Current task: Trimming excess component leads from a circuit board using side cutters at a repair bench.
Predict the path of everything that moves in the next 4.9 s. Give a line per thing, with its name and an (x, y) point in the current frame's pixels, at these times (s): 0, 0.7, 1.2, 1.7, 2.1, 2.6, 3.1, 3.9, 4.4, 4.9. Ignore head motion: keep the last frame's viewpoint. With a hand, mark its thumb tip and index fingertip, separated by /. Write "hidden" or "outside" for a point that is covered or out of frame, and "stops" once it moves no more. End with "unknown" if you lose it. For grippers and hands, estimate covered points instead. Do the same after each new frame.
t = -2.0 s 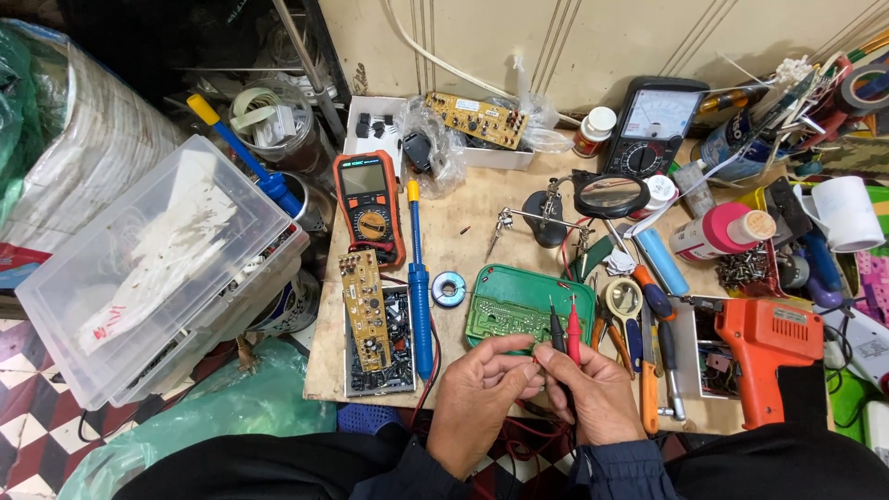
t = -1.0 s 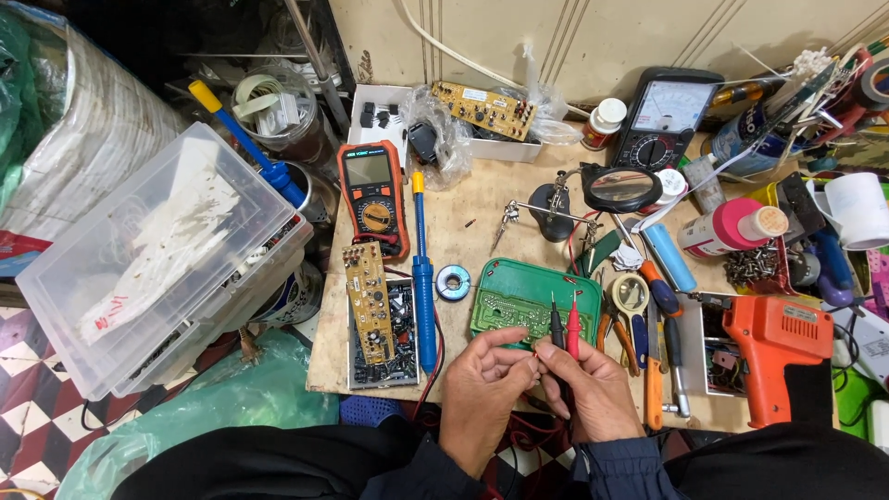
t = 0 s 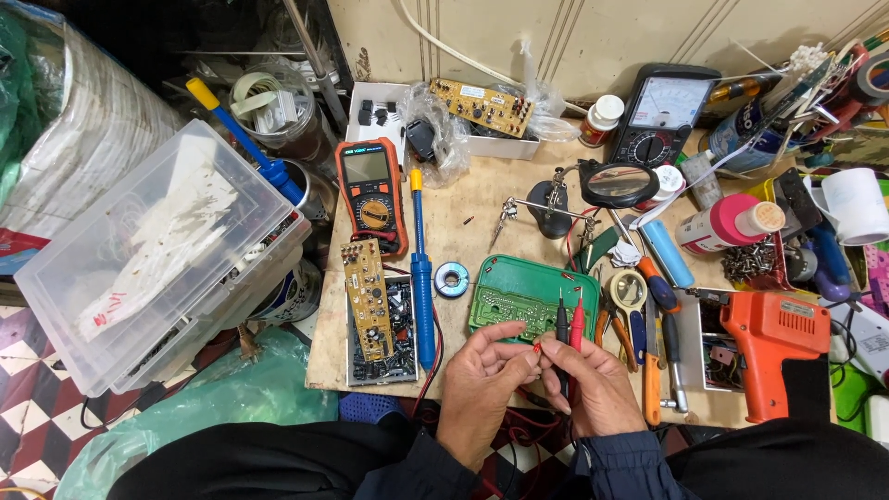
left hand: (534, 354)/(525, 327) (538, 354)/(529, 327) (540, 358)/(533, 333) (536, 349)/(538, 345) (527, 346)/(533, 344) (534, 352)/(539, 347) (532, 350)/(539, 354) (534, 351)/(537, 355) (540, 351)/(543, 360) (535, 353)/(534, 356)
right hand: (547, 343)/(539, 338) (550, 344)/(539, 343) (550, 344)/(544, 351) (550, 341)/(544, 352) (545, 344)/(538, 338) (547, 342)/(540, 340) (549, 341)/(537, 340) (549, 344)/(537, 340) (555, 345)/(540, 338) (549, 342)/(542, 356)

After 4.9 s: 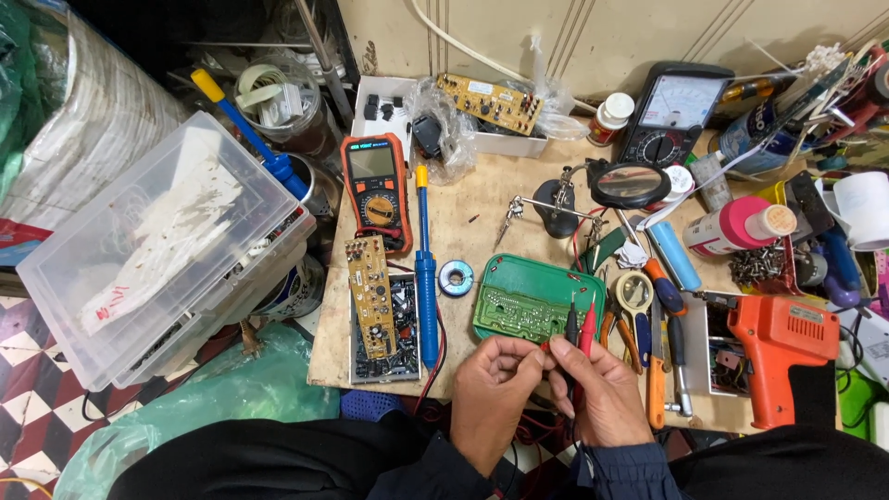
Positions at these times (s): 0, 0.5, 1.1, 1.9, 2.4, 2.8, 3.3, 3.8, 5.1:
small red LED: (546, 347) (548, 348) (540, 344) (529, 338) (517, 329) stops
black multimeter probe: (572, 328) (574, 330) (572, 339) (562, 353) (536, 362) (534, 363) (531, 364) (530, 362) (525, 370)
red multimeter probe: (588, 331) (589, 334) (586, 337) (575, 335) (557, 361) stops
left hand: (541, 353)/(539, 356) (549, 359)/(542, 337) (553, 372)/(559, 348) (522, 339)/(520, 330) (501, 327)/(501, 322) (509, 329)/(506, 322) (512, 333)/(512, 319) stops
right hand: (555, 342)/(547, 357) (555, 345)/(551, 343) (554, 355)/(552, 364) (565, 345)/(539, 336) (541, 374)/(526, 391) (541, 373)/(522, 393) (536, 376)/(519, 394) (536, 375)/(520, 385) (540, 377)/(521, 370)

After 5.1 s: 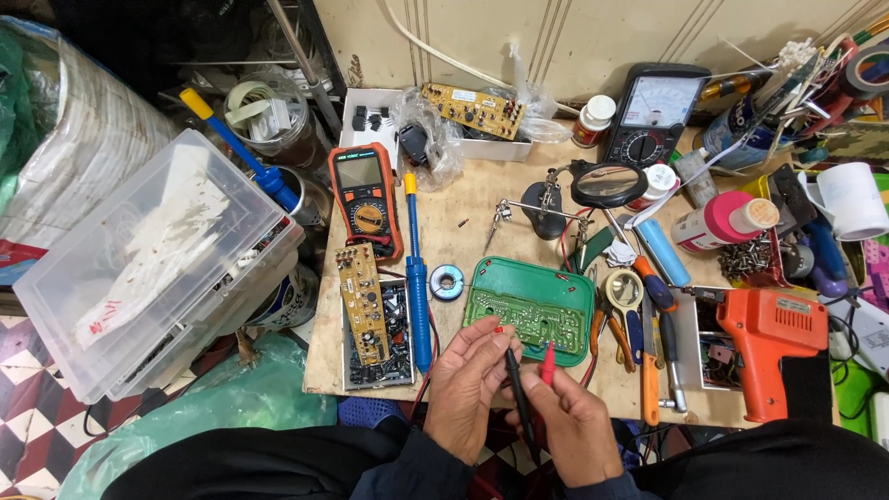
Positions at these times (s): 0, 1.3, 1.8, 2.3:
red multimeter probe: (547, 367) (545, 396) (564, 360) (540, 378)
right hand: (529, 378)/(511, 372) (536, 361)/(520, 330) (544, 360)/(534, 340) (515, 382)/(507, 361)

